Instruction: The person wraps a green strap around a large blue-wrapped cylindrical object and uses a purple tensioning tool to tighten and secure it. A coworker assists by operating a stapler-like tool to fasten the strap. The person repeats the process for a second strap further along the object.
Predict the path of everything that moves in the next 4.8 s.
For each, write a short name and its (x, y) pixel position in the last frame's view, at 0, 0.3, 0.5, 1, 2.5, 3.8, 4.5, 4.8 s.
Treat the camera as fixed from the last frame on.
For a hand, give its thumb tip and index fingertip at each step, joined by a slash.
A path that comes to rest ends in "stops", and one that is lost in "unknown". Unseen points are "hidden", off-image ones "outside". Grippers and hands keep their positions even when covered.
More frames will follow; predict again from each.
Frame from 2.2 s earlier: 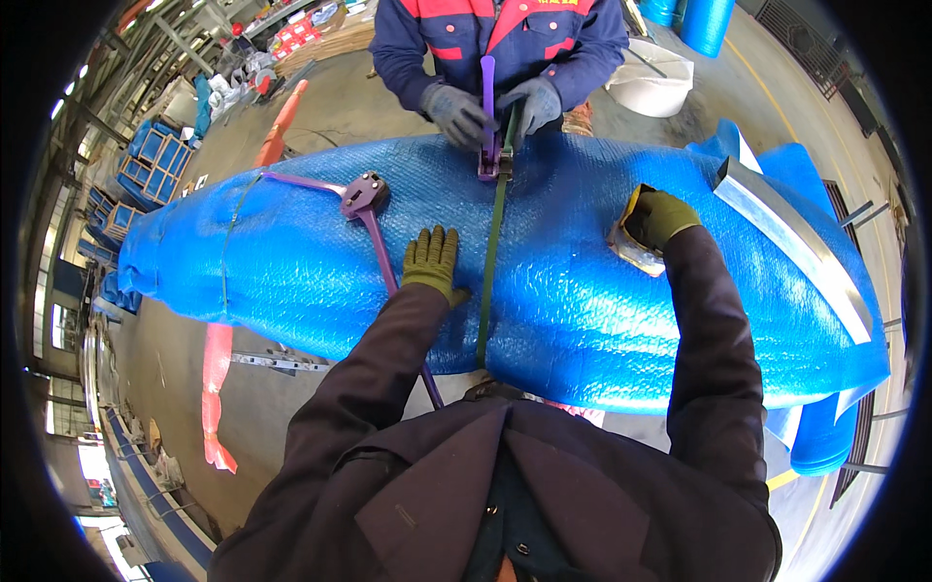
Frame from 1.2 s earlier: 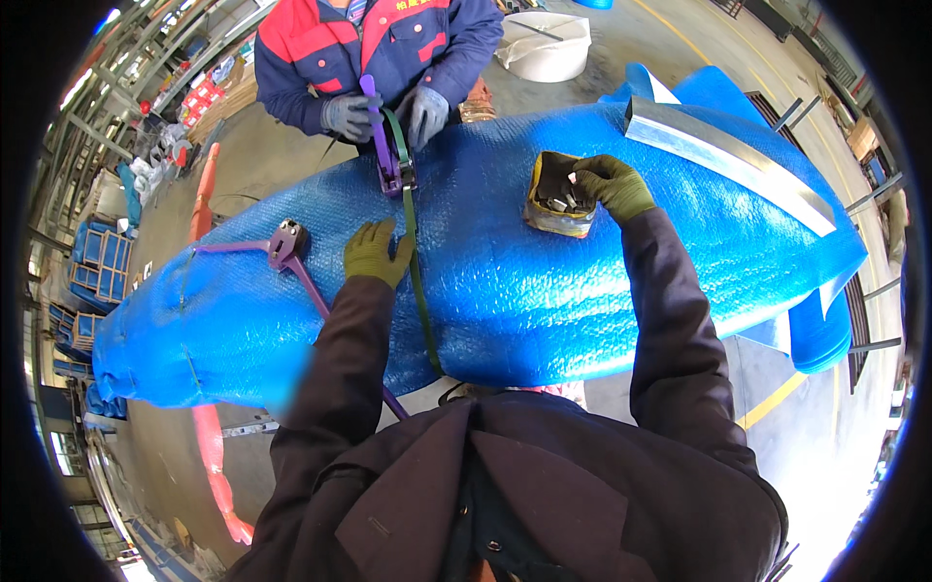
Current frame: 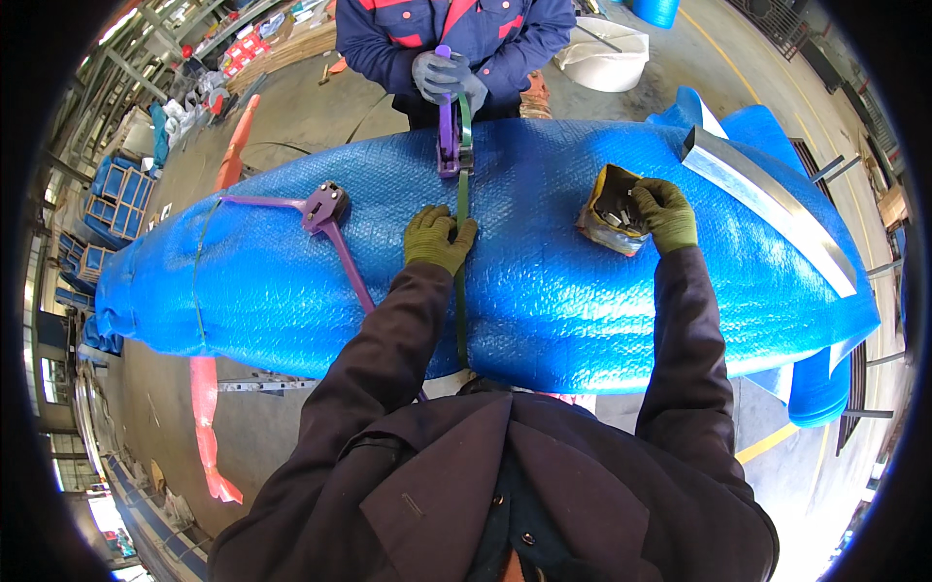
small metal strap seal: hidden hidden hidden hidden hidden hidden (506, 190) (478, 191)
left hand: (471, 226)/(453, 224) (471, 226)/(453, 224) (472, 226)/(452, 223) (474, 230)/(449, 221) (475, 207)/(457, 213) (475, 206)/(455, 208) (481, 208)/(461, 204) (483, 208)/(458, 188)
right hand: (634, 189)/(636, 184) (634, 190)/(637, 186) (634, 189)/(637, 184) (635, 189)/(637, 186) (635, 190)/(638, 188) (636, 192)/(639, 186) (509, 190)/(507, 179) (476, 188)/(480, 186)

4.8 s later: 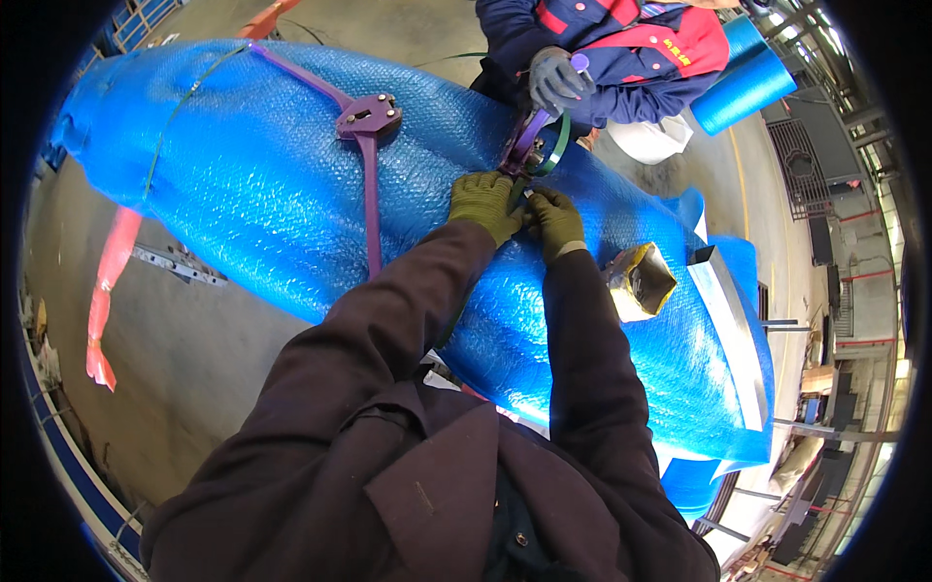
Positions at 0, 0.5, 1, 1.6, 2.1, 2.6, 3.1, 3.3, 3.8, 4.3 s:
small metal strap seal: (527, 194) (520, 191) stops
left hand: (521, 211)/(508, 178) (509, 197)/(512, 177) (509, 194)/(513, 180) (508, 193)/(514, 182) (500, 185)/(504, 172) (498, 186)/(501, 170) (481, 176)/(485, 162) (369, 197)/(366, 179) (388, 311)/(398, 324) (421, 246)/(444, 278)
right hand: (529, 190)/(529, 188) (531, 191)/(528, 192) (523, 193)/(524, 195) (522, 192)/(518, 206) (517, 182)/(516, 205) (507, 182)/(517, 204) (521, 178)/(519, 198) (515, 180)/(515, 201) (535, 177)/(524, 196) (399, 235)/(425, 174)

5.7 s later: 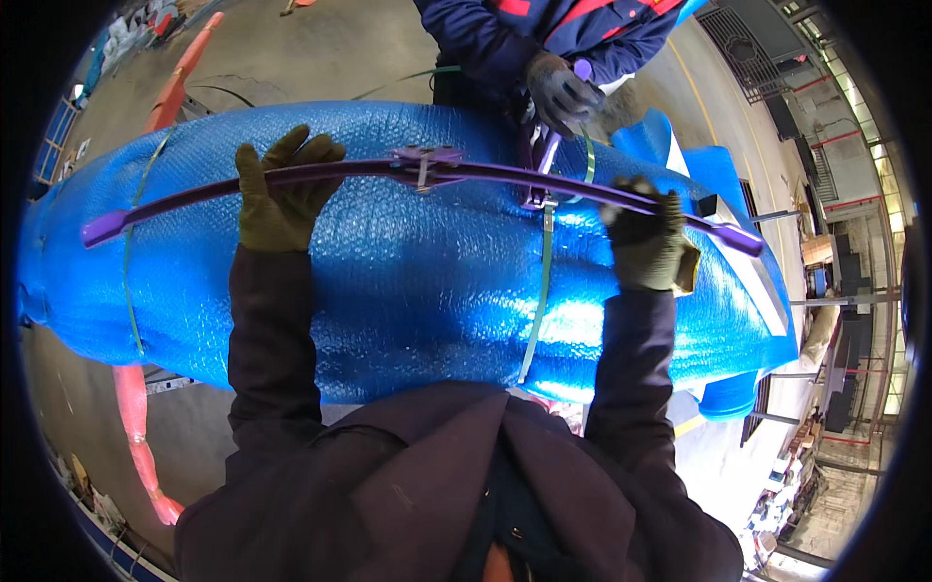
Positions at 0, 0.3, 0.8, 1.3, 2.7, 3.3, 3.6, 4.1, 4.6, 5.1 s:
purple long-handled strap crimper: (425, 169) (562, 200) (566, 211) (552, 211) (637, 239) (714, 264) (678, 255) (591, 241) (532, 262) (540, 259)
left hand: (236, 152)/(305, 135) (396, 120)/(459, 137) (455, 128)/(490, 154) (449, 139)/(477, 160) unknown
right hand: (678, 198)/(641, 187) (748, 233)/(720, 224) (707, 228)/(685, 225) (692, 220)/(670, 218) (850, 184)/(840, 162) unknown

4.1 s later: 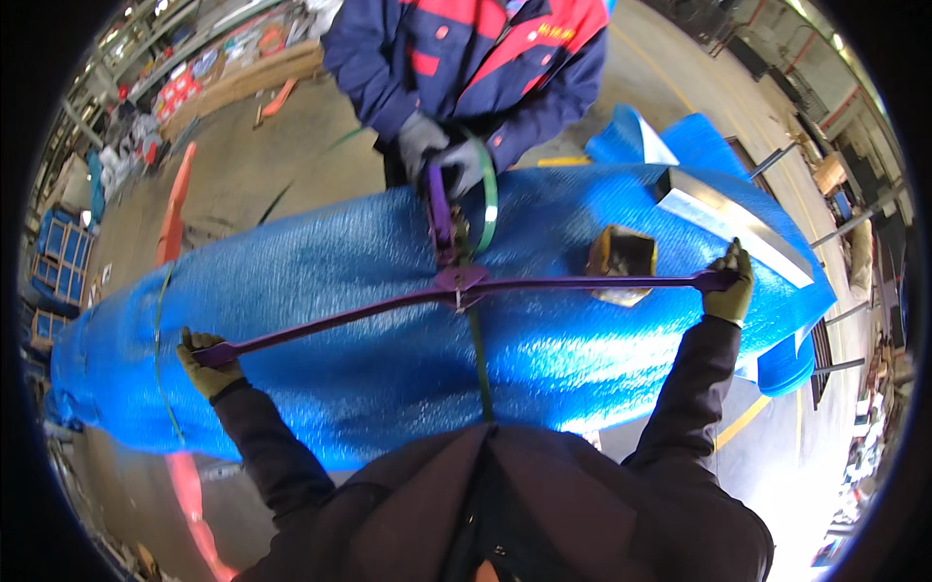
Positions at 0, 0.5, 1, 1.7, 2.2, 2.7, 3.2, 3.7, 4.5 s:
purple long-handled strap crimper: (460, 287) (467, 312) (469, 309) (464, 311) (458, 311) (459, 306) (457, 303) (450, 300) (466, 304)
left hand: (178, 346)/(185, 329) (225, 391)/(234, 384) (204, 372)/(207, 372) (438, 344)/(422, 308) (434, 339)/(421, 312) (431, 337)/(416, 306) (432, 332)/(413, 306) (423, 320)/(407, 293) (456, 418)/(451, 397)
right hand: (742, 248)/(738, 239) (700, 346)/(689, 338) (680, 350)/(674, 345) (671, 353)/(665, 354) (669, 355)/(662, 353) (671, 358)/(665, 350) (676, 364)/(668, 357) (669, 445)/(666, 435) (595, 574)/(597, 567)

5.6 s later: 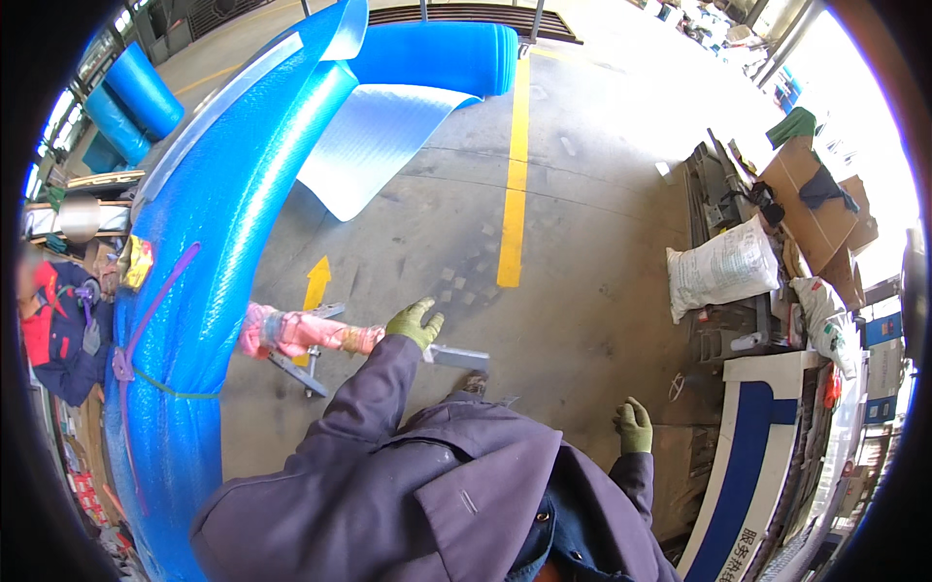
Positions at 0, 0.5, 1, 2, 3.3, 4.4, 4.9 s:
long rectangular steel tube: (216, 106) (216, 106) (216, 106) (216, 106) (229, 112) (232, 117) (242, 120)
left hand: (439, 314)/(427, 297) (414, 271)/(398, 261) (451, 262)/(428, 259) (353, 146)/(341, 147) (209, 117)/(226, 130) (199, 114)/(211, 124) (213, 114)/(216, 131)
right hand: (626, 405)/(626, 399) (598, 277)/(596, 273) (545, 206)/(543, 209) (483, 64)/(480, 69) (291, 34)/(286, 48) (315, 29)/(309, 47) (326, 40)/(320, 53)

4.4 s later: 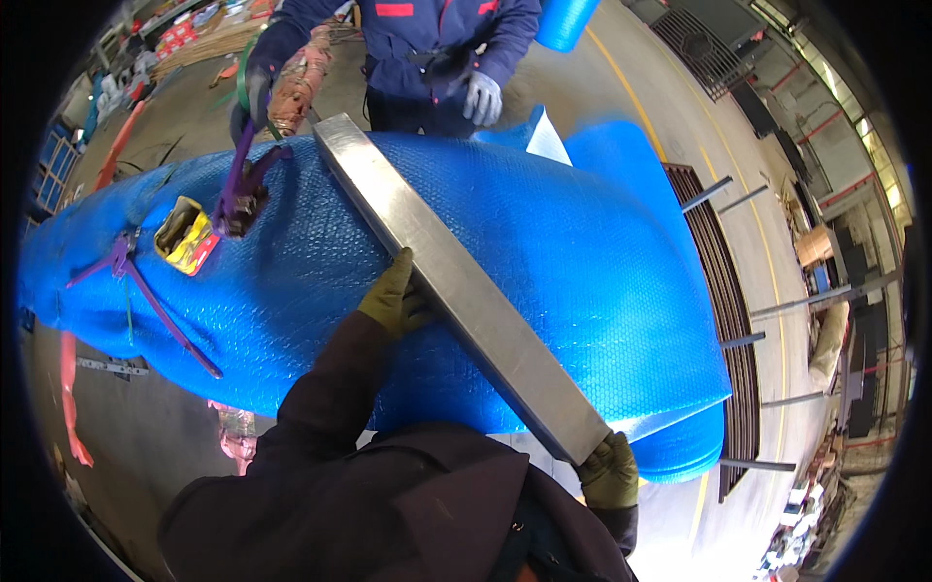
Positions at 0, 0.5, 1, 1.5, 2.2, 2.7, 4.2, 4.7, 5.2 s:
long rectangular steel tube: (454, 284) (460, 296) (456, 324) (369, 388) (349, 533) (326, 530) (185, 386) hidden hidden
left hand: (406, 251)/(419, 260) (431, 265)/(420, 264) (431, 325)/(421, 309) (387, 474)/(345, 443) (312, 560)/(316, 552) (291, 552)/(296, 546) (178, 388)/(167, 389) (228, 419)/(226, 408) (246, 467)/(231, 449)
right hand: (626, 434)/(593, 422) (597, 466)/(574, 453) (591, 481)/(573, 467) (571, 476)/(553, 475) (433, 535)/(441, 533) (410, 571)/(423, 569) (274, 503)/(290, 498) (277, 504)/(295, 495) (352, 497)/(362, 477)

